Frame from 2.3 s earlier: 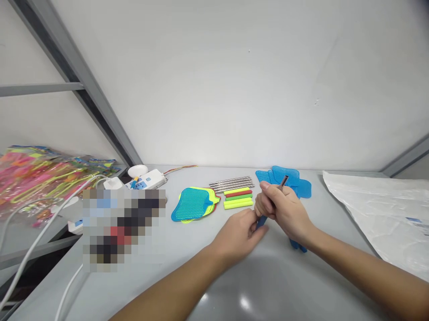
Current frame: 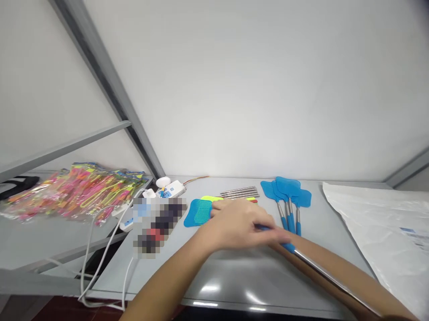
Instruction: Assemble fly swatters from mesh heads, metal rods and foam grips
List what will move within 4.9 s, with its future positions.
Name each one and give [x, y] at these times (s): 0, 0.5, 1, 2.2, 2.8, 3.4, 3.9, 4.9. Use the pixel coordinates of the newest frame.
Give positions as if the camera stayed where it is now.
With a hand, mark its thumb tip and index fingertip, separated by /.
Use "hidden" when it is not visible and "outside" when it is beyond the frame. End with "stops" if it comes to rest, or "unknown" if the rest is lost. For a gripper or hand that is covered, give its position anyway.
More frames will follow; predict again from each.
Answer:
blue foam grip: [276, 237] [318, 244] [354, 263] [297, 248] [250, 253] hidden hidden hidden
telescopic metal rod: [335, 281] hidden hidden [368, 268] [291, 251] [179, 241] [203, 232] outside
blue mesh swatter head: [199, 212] [199, 212] [199, 212] [199, 212] [199, 212] [193, 219] [248, 195] outside
left hand: [297, 242]/[289, 246] [345, 256]/[307, 253] [393, 286]/[336, 271] [314, 251]/[292, 259] [260, 252]/[248, 270] [166, 257]/[169, 271] [192, 252]/[200, 263] outside
right hand: [219, 230]/[244, 232] [195, 234]/[196, 239] [197, 236]/[200, 241] [284, 251]/[281, 247] [307, 246]/[305, 246] [191, 241]/[189, 215] [252, 190]/[250, 191] [421, 243]/outside

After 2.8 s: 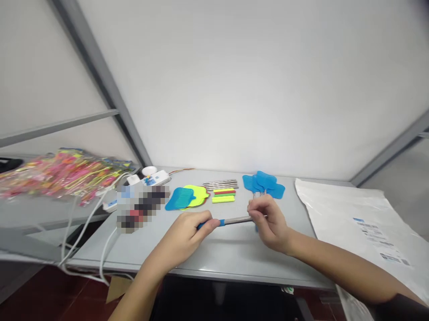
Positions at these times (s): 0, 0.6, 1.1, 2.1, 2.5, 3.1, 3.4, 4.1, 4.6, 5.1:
blue foam grip: [209, 224] hidden hidden hidden hidden hidden hidden hidden outside outside
telescopic metal rod: [239, 220] [153, 217] [173, 207] [284, 283] [293, 301] outside [252, 250] [248, 247] [248, 250] [268, 254]
blue mesh swatter head: [180, 199] [174, 205] [218, 178] [353, 246] [373, 258] [365, 262] [291, 199] [285, 203] [277, 201] [318, 197]
left hand: [217, 222]/[206, 237] [140, 228]/[142, 241] [160, 221]/[167, 233] [269, 304]/outside [276, 314]/outside outside [248, 275]/[247, 290] [241, 262]/[238, 279] [241, 256]/[246, 273] [248, 276]/[240, 300]
right hand: [249, 215]/[247, 214] [168, 222]/[169, 201] [216, 173]/[214, 174] [316, 206]/[333, 229] [328, 212]/[344, 237] [311, 221]/[333, 244] [344, 234]/[291, 214] [273, 218]/[261, 213] [262, 230]/[244, 225] [299, 223]/[286, 225]

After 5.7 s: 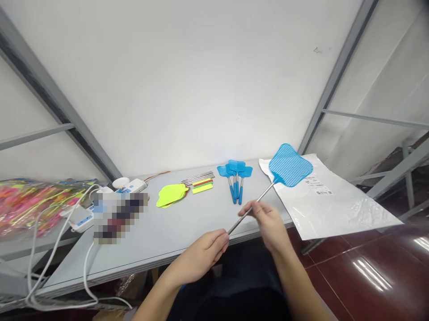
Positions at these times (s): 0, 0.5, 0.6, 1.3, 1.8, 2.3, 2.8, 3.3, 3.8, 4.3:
blue foam grip: hidden hidden hidden [158, 253] [174, 239] [179, 236] [187, 223] [224, 178] [224, 186] [224, 188]
telescopic metal rod: [251, 209] [258, 215] [255, 212] [253, 198] [239, 203] [207, 218] [203, 208] [225, 167] [225, 173] [227, 176]
blue mesh swatter head: [290, 166] [347, 160] [337, 160] [340, 145] [301, 170] [247, 190] [233, 182] [226, 150] [226, 156] [230, 161]
left hand: [229, 235]/[222, 255] [194, 259]/[188, 275] [193, 256]/[186, 275] [160, 254]/[158, 267] [171, 239]/[176, 249] [173, 237]/[177, 249] [183, 223]/[186, 237] [224, 178]/[226, 187] [224, 186]/[223, 190] [225, 188]/[222, 192]
right hand: [257, 200]/[247, 209] [309, 180]/[300, 184] [300, 180]/[290, 182] [274, 177]/[268, 185] [220, 205]/[208, 205] [219, 200]/[207, 201] [237, 176]/[235, 170] [228, 179]/[228, 182] [237, 182]/[236, 186] [237, 186]/[237, 189]

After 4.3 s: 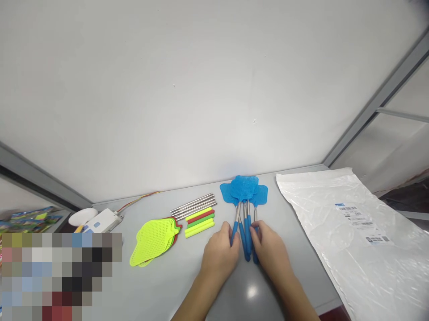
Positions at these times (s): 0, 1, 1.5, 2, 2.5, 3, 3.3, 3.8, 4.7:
blue foam grip: [234, 232] [239, 228] [237, 230] [236, 229] [239, 228] [241, 229] [242, 230] [230, 265] [230, 265]
blue mesh swatter head: [243, 188] [239, 182] [238, 183] [236, 181] [234, 179] [236, 185] [236, 188] [228, 200] [228, 200]
assembled blue fly swatter: [255, 213] [257, 214] [258, 216] [253, 215] [251, 215] [251, 217] [250, 215] [200, 282] [200, 282]
yellow foam grip: [200, 230] [200, 230] [200, 230] [200, 230] [200, 230] [200, 230] [200, 230] [200, 230] [202, 239]
left hand: [235, 232]/[231, 240] [243, 231]/[241, 241] [242, 231]/[240, 242] [241, 229]/[239, 240] [243, 230]/[244, 241] [244, 228]/[245, 239] [245, 227]/[240, 237] [171, 247]/[170, 254] [190, 252]/[190, 250]
right hand: [253, 228]/[252, 230] [252, 228]/[254, 233] [262, 230]/[266, 238] [257, 227]/[259, 235] [250, 224]/[256, 236] [250, 228]/[252, 239] [249, 229]/[252, 240] [206, 219]/[212, 222] [203, 205]/[202, 204]

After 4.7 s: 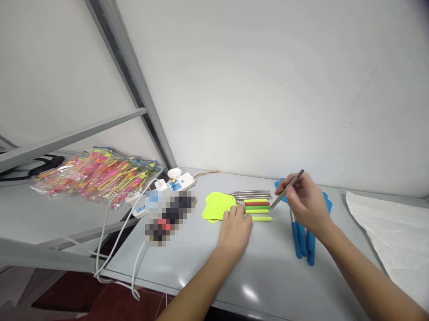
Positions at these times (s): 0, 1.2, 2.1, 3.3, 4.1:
yellow foam grip: [258, 218] [258, 244] [260, 240] hidden [201, 203]
telescopic metal rod: [287, 189] [303, 223] [295, 226] [285, 236] [299, 213]
left hand: [249, 223]/[249, 221] [265, 245]/[267, 241] [268, 246]/[266, 244] [234, 251]/[225, 270] [218, 204]/[213, 214]
right hand: [287, 185]/[286, 185] [292, 217]/[297, 224] [322, 192]/[315, 222] [348, 192]/[351, 206] [358, 201]/[334, 222]

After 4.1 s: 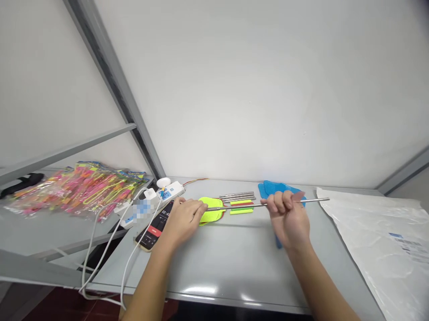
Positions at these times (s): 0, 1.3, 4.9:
yellow foam grip: [189, 207] [152, 182] hidden
telescopic metal rod: [267, 204] [249, 212] hidden
yellow mesh swatter head: [211, 209] [211, 209] [236, 192]
left hand: [204, 206]/[201, 216] [180, 178]/[177, 191] unknown
right hand: [305, 190]/[292, 208] [295, 210]/[280, 213] [228, 212]/[228, 217]

